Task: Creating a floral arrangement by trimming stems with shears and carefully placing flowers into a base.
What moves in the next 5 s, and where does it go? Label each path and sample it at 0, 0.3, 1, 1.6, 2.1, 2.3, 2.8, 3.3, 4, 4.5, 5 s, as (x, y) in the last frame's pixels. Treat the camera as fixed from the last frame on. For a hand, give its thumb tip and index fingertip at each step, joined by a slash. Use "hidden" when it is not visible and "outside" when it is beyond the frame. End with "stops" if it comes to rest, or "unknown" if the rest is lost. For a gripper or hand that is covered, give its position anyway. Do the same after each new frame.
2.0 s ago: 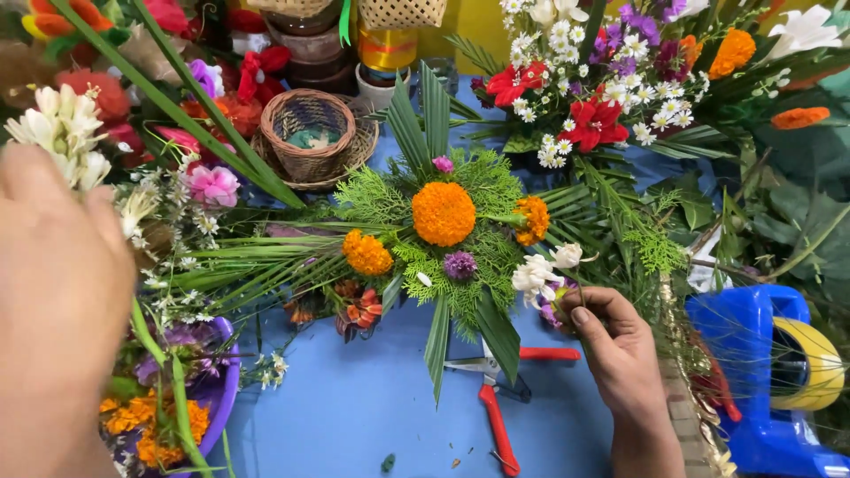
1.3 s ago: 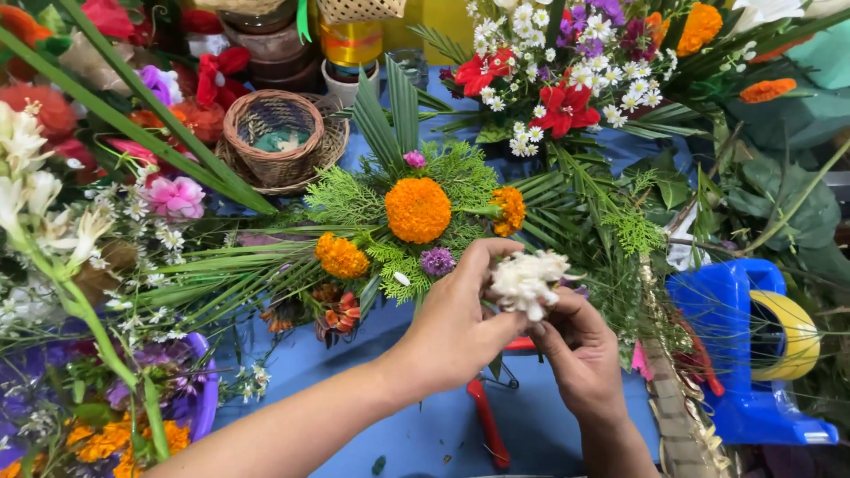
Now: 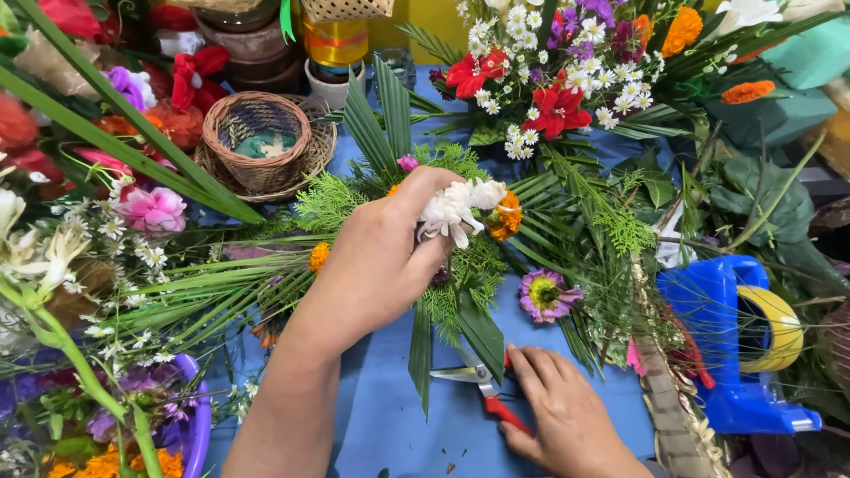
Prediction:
red-handled shears: (491, 388) (529, 389) (595, 357) (563, 342) (558, 339) (560, 342) (563, 350) (566, 363) (586, 343) (523, 360) (511, 358)
white chrysanthemum sprig: (454, 212) (446, 206) (483, 215) (486, 214) (510, 222) (516, 226) (530, 239) (537, 251) (529, 264) (440, 201) (444, 201)
left hand: (438, 244)/(458, 194) (432, 235)/(452, 191) (470, 246)/(500, 198) (466, 248)/(502, 204) (505, 249)/(518, 217) (514, 257)/(517, 216) (525, 259)/(522, 227) (525, 278)/(538, 237) (501, 286)/(558, 242) (429, 229)/(462, 174) (440, 225)/(466, 180)
right hand: (502, 425)/(510, 348) (542, 429)/(548, 360) (587, 379)/(589, 323) (541, 354)/(540, 311) (538, 360)/(543, 324) (539, 364)/(540, 330) (542, 367)/(543, 339) (544, 374)/(543, 367) (562, 353)/(582, 325) (506, 389)/(537, 333) (484, 391)/(517, 314)

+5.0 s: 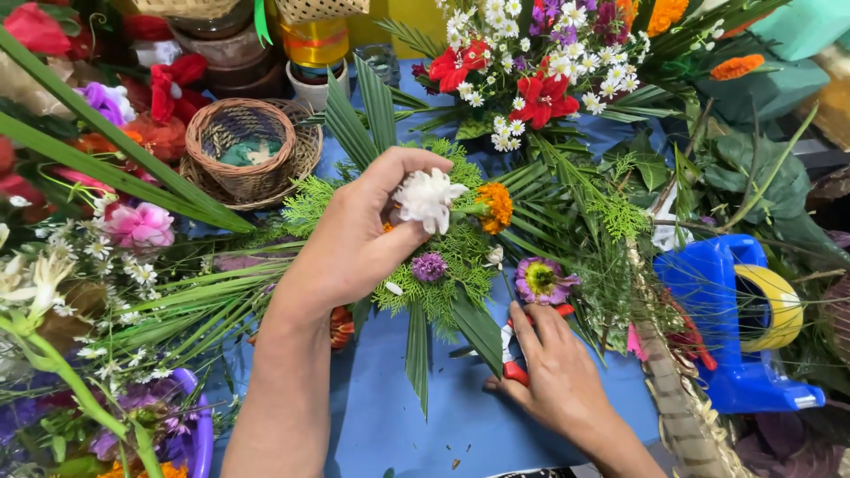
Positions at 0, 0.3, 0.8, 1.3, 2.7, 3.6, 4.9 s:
red-handled shears: (510, 351) (509, 347) (507, 362) (507, 362) (507, 362) (513, 371) (605, 375)
white chrysanthemum sprig: (428, 199) (379, 173) (309, 155) (317, 161) (307, 166) (379, 185) (397, 197)
purple flower with yellow-green center: (543, 280) (543, 280) (530, 279) (518, 279) (526, 288) stops
left hand: (425, 223)/(449, 176) (389, 200)/(396, 146) (324, 175)/(321, 128) (318, 188)/(326, 141) (318, 186)/(330, 144) (375, 211)/(393, 179) (379, 227)/(409, 191)
right hand: (486, 385)/(515, 306) (503, 371)/(515, 303) (500, 282)/(518, 275) (514, 270)/(523, 266) (520, 322)/(525, 295) (522, 418)/(511, 337) (608, 390)/(570, 345)

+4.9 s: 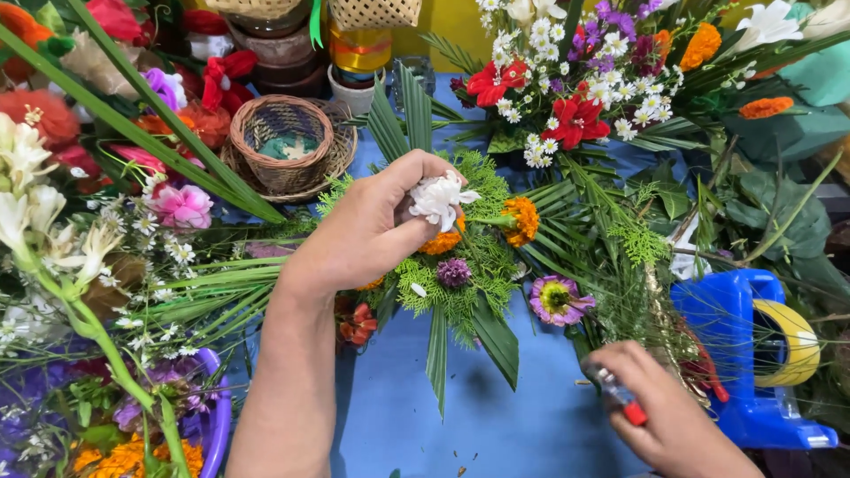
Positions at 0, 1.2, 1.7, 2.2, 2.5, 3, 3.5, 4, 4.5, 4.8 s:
red-handled shears: (619, 396) (558, 347) (574, 403) (578, 408) (567, 385) (518, 387) (517, 378) stops
white chrysanthemum sprig: (440, 200) (506, 250) (541, 298) (550, 314) (547, 300) (507, 249) (476, 217) (458, 200) (469, 205) (542, 251)
purple flower with yellow-green center: (558, 299) (558, 299) (558, 299) (558, 299) (558, 299) (558, 299) (558, 299) (558, 299) (535, 288) (543, 290)
left hand: (419, 227)/(451, 196) (478, 268)/(517, 245) (519, 311)/(524, 295) (524, 326)/(532, 310) (520, 311)/(529, 296) (487, 272)/(509, 231) (463, 240)/(488, 192) (444, 220)/(465, 186) (465, 225)/(479, 193) (532, 267)/(542, 234)
right hand: (619, 411)/(584, 363) (541, 356)/(540, 349) (558, 410)/(562, 414) (564, 420)/(573, 426) (545, 400)/(563, 365) (484, 400)/(525, 349) (528, 360)/(540, 327) (529, 362)/(515, 339) (541, 305)/(535, 270) (539, 294)/(543, 264)

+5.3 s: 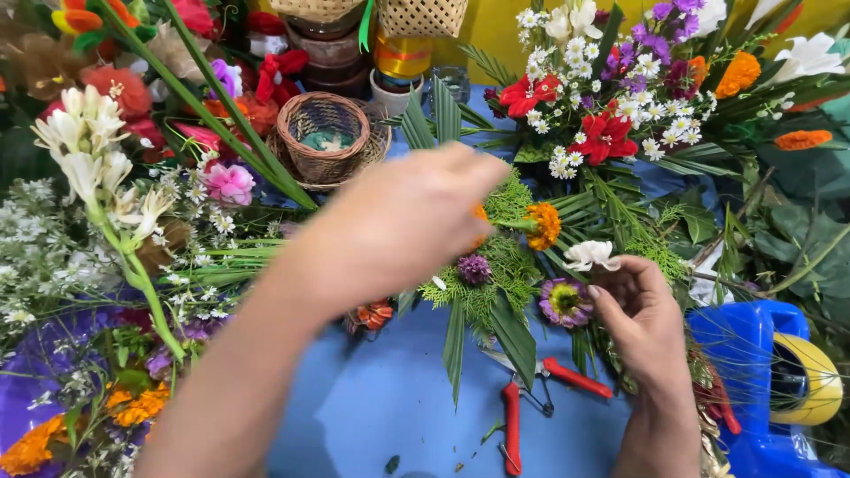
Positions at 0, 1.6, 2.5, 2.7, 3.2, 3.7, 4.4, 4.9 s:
red-handled shears: (525, 381) (525, 381) (525, 381) (525, 381) (525, 381) (525, 381) (522, 397) (557, 403)
cream tuberose stalk: (126, 250) (94, 284) (473, 258) (507, 279) (479, 259) (482, 272) (468, 260) (462, 262)
left hand: (480, 230)/(478, 203) (144, 315)/(144, 297) (452, 268)/(460, 262) (491, 291)/(506, 272) (464, 272)/(478, 265) (472, 282)/(474, 272) (462, 267)/(469, 264) (467, 264)/(485, 254)
right hand: (593, 291)/(607, 264) (584, 295)/(592, 282) (575, 293)/(576, 287) (582, 290)/(579, 285) (574, 307)/(569, 297) (563, 361)/(563, 350) (496, 440)/(550, 358) (564, 442)/(574, 373)

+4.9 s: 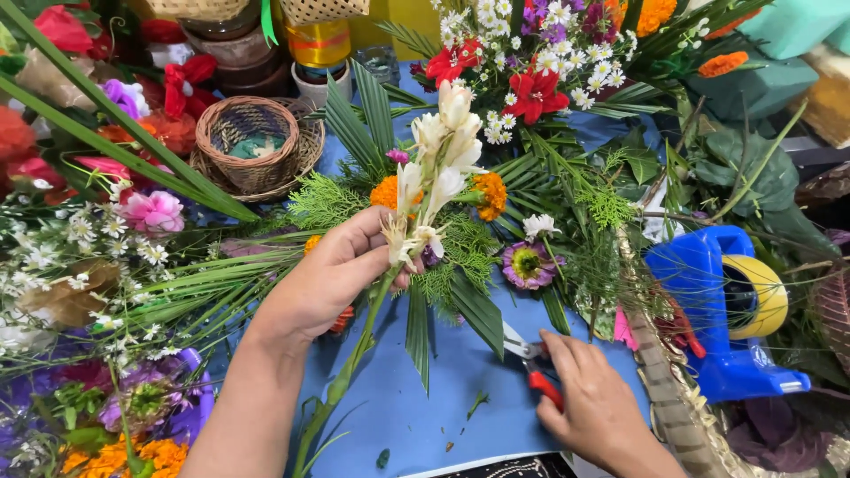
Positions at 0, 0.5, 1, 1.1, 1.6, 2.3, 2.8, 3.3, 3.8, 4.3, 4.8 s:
red-handled shears: (534, 364) (588, 368) (555, 341) (550, 340) (503, 305) (476, 264) (466, 256) (467, 259) (500, 260) (584, 333) (510, 354)
cream tuberose stalk: (400, 247) (399, 253) (424, 251) (426, 253) (430, 256) (414, 243) (404, 238) (407, 233) (392, 228) (377, 218) (379, 216)
left hand: (407, 248)/(425, 234) (406, 254)/(422, 244) (427, 276)/(427, 237) (427, 278)/(429, 233) (427, 278)/(433, 233) (420, 267)/(421, 225) (409, 258)/(406, 217) (402, 258)/(410, 214) (383, 251)/(399, 201) (380, 229)/(379, 199) (375, 229)/(382, 203)
right hand: (546, 399)/(545, 332) (572, 385)/(554, 342) (537, 365)/(519, 317) (529, 356)/(523, 306) (506, 328)/(506, 271) (487, 263)/(490, 225) (484, 254)/(477, 221) (460, 262)/(469, 233) (488, 276)/(492, 233) (564, 358)/(573, 325) (493, 380)/(517, 329)

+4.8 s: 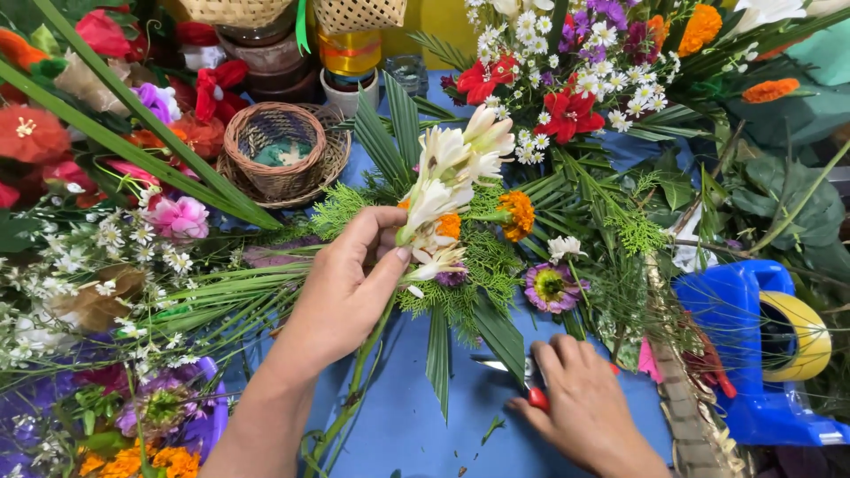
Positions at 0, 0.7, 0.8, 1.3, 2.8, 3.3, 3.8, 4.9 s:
cream tuberose stalk: (406, 239) (431, 258) (435, 265) (446, 277) (440, 266) (447, 265) (456, 277) (468, 291)
left hand: (402, 253)/(410, 225) (429, 281)/(437, 241) (433, 288)/(444, 246) (442, 300)/(449, 261) (436, 286)/(440, 244) (438, 280)/(464, 245) (449, 292)/(463, 252) (457, 308)/(469, 272)
right hand: (509, 404)/(536, 353) (569, 301)/(568, 273) (564, 261)/(564, 232) (512, 208)/(510, 202) (646, 302)/(630, 300) unknown

